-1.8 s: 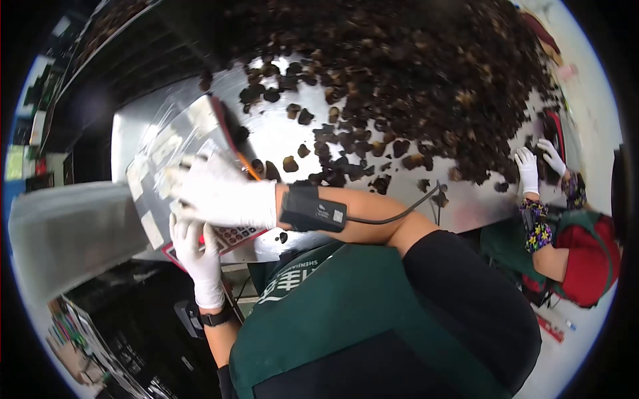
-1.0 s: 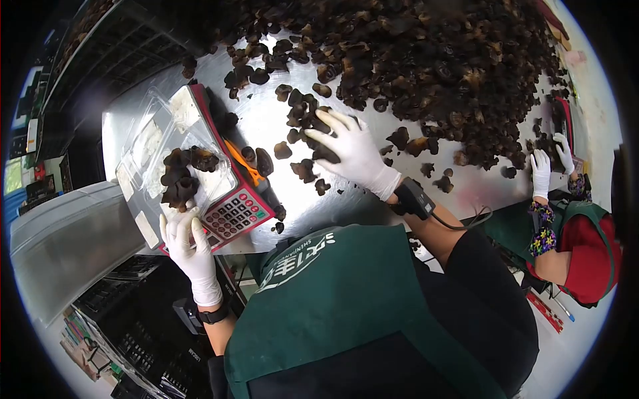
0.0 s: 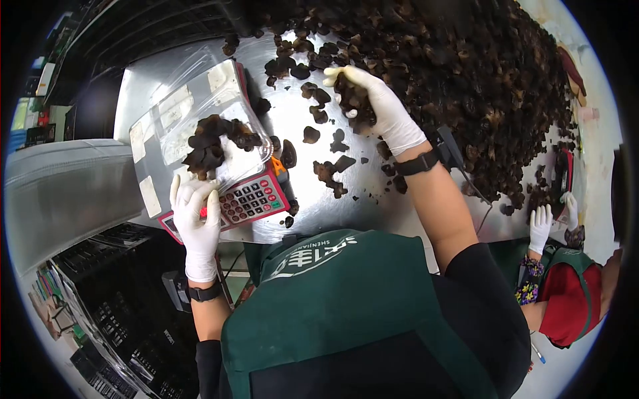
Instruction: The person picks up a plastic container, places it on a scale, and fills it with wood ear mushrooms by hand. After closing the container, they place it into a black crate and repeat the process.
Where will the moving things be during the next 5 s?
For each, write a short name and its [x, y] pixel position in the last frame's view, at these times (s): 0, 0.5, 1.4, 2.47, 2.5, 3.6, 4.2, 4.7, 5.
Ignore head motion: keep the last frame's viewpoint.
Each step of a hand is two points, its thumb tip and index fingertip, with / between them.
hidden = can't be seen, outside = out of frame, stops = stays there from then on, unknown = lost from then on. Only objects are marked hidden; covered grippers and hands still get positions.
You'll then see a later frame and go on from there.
handful of wood ear mushrooms: [354, 102] [190, 126] [218, 138] hidden hidden hidden hidden hidden hidden
piece of wood ear mushroom: hidden hidden hidden hidden hidden [397, 116] [439, 270] hidden hidden
left hand: [213, 192]/[215, 187] [194, 191]/[168, 171] [207, 181]/[188, 152] [205, 181]/[187, 153] [205, 181]/[186, 153] [180, 187]/[160, 161] [198, 164]/[194, 156] [211, 163]/[209, 159] [200, 161]/[201, 148]
right hand: [350, 64]/[326, 71] [168, 151]/[161, 116] [315, 61]/[314, 35] [306, 67]/[297, 68] [306, 68]/[296, 69] [396, 132]/[393, 125] [441, 273]/[443, 271] [390, 187]/[388, 171] [328, 140]/[318, 124]

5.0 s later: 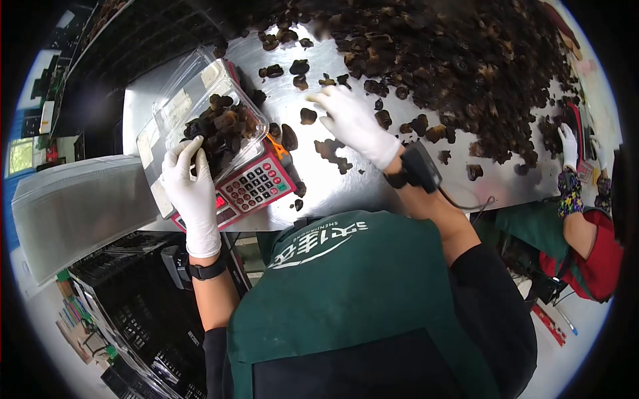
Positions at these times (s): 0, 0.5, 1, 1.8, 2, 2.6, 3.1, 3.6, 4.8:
clear plastic clamshell container: [210, 117] [210, 117] [210, 117] [210, 117] [210, 117] [210, 117] [210, 117] [204, 116] [213, 137]
handful of wood ear mushrooms: hidden hidden [402, 56] [319, 69] [290, 73] [272, 76] [319, 96] hidden hidden
left hand: [201, 151]/[200, 139] [193, 170]/[190, 153] [184, 184]/[180, 164] [158, 210]/[152, 194] [180, 184]/[171, 164] [139, 181]/[129, 166] [144, 135]/[137, 124] [165, 118]/[150, 112] [198, 189]/[175, 166]
right hand: [323, 117]/[310, 103] [352, 126]/[342, 117] [391, 58]/[392, 47] [313, 54]/[309, 67] [278, 59]/[271, 70] [246, 55]/[237, 58] [307, 85]/[294, 81] [181, 154]/[157, 148] [259, 115]/[248, 95]

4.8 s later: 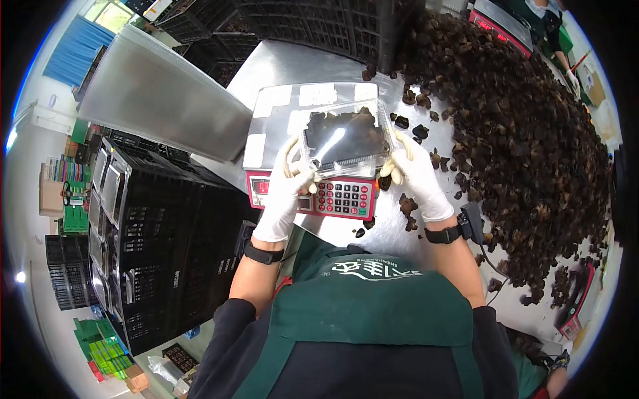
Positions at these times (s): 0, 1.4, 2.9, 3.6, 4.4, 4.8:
clear plastic clamshell container: [344, 140] [94, 247] hidden hidden hidden hidden
left hand: [313, 169]/[297, 137] [87, 278]/[82, 272] [75, 73]/[76, 48] [106, 65]/[103, 64] [320, 173]/[327, 164] [325, 170]/[333, 162]
right hand: [393, 151]/[388, 130] [344, 237]/[325, 222] [371, 247]/[368, 237] [462, 230]/[459, 221] [531, 211]/[548, 204] [543, 214]/[547, 209]

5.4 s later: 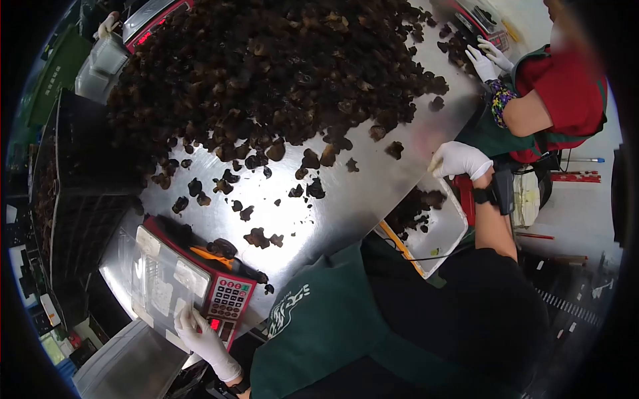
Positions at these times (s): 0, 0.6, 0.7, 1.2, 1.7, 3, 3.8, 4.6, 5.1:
handful of wood ear mushrooms: hidden [322, 82] [307, 77] [249, 82] [191, 166] [176, 287] [176, 287] hidden hidden
handful of wood ear mushrooms: hidden hidden hidden hidden hidden [248, 107] [250, 117] [157, 301] [167, 283]
left hand: [195, 312]/[187, 306] [195, 311]/[187, 304] [195, 311]/[187, 303] [199, 313]/[189, 306] [179, 326]/[157, 317] [185, 317]/[157, 310] [185, 317]/[158, 308] [190, 311]/[149, 313] [184, 292]/[145, 283]
right hand: [436, 176]/[433, 173] [314, 84]/[313, 75] [296, 79]/[292, 68] [248, 88]/[243, 79] [164, 168]/[160, 169] [253, 115]/[242, 76] [236, 99]/[234, 104] [159, 317]/[139, 304] [139, 269]/[127, 254]

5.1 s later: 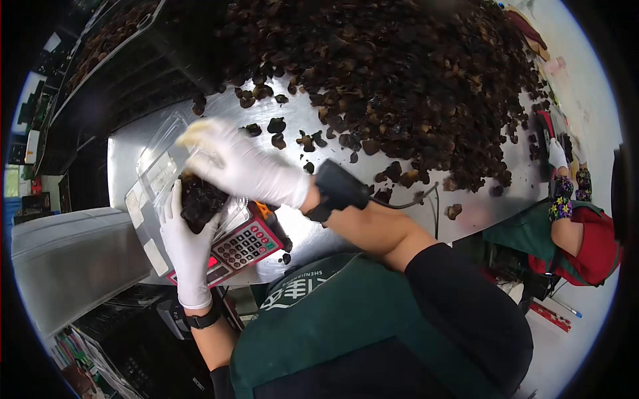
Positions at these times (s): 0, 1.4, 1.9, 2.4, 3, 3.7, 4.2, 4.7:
clear plastic clamshell container: [190, 180] [190, 180] [190, 180] [190, 180] [186, 189] [193, 185] [199, 198] [191, 232]
left hand: [211, 216]/[177, 182] [153, 282]/[130, 271] [145, 193]/[127, 182] [155, 177]/[133, 156] [153, 222]/[122, 187] [128, 194]/[105, 170] [178, 255]/[159, 228] [190, 307]/[150, 285]
right hand: [194, 165]/[189, 140] [325, 118]/[325, 116] [306, 144]/[295, 126] [221, 190]/[220, 177] [290, 143]/[279, 148] [276, 171]/[266, 171] [232, 197]/[220, 173] [242, 238]/[214, 201]

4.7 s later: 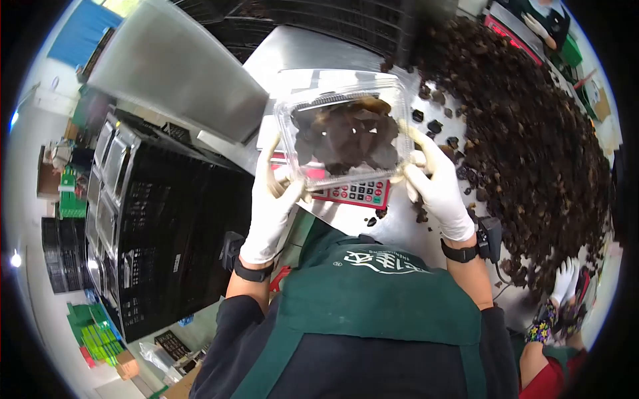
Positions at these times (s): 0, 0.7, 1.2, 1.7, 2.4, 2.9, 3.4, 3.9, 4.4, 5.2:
clear plastic clamshell container: [344, 135] [84, 275] hidden hidden hidden hidden hidden hidden hidden hidden
handful of wood ear mushrooms: hidden hidden hidden hidden [503, 186] [490, 155] [387, 122] [373, 129] [373, 129] hidden
handful of wood ear mushrooms: hidden hidden hidden hidden hidden hidden hidden hidden [503, 146] [362, 125]
left hand: [304, 181]/[276, 136] [95, 303]/[88, 310] [79, 117]/[59, 100] [98, 64]/[101, 63] [353, 161]/[359, 151] [339, 154]/[342, 122] [347, 152]/[336, 107] unknown
right hand: [409, 166]/[407, 127] [367, 159]/[355, 134] [401, 169]/[387, 155] [480, 204]/[482, 192] [504, 182]/[507, 174] [502, 141]/[494, 142] [356, 140]/[361, 112] [487, 189]/[492, 180] [501, 150]/[504, 139] [369, 140]/[351, 121]

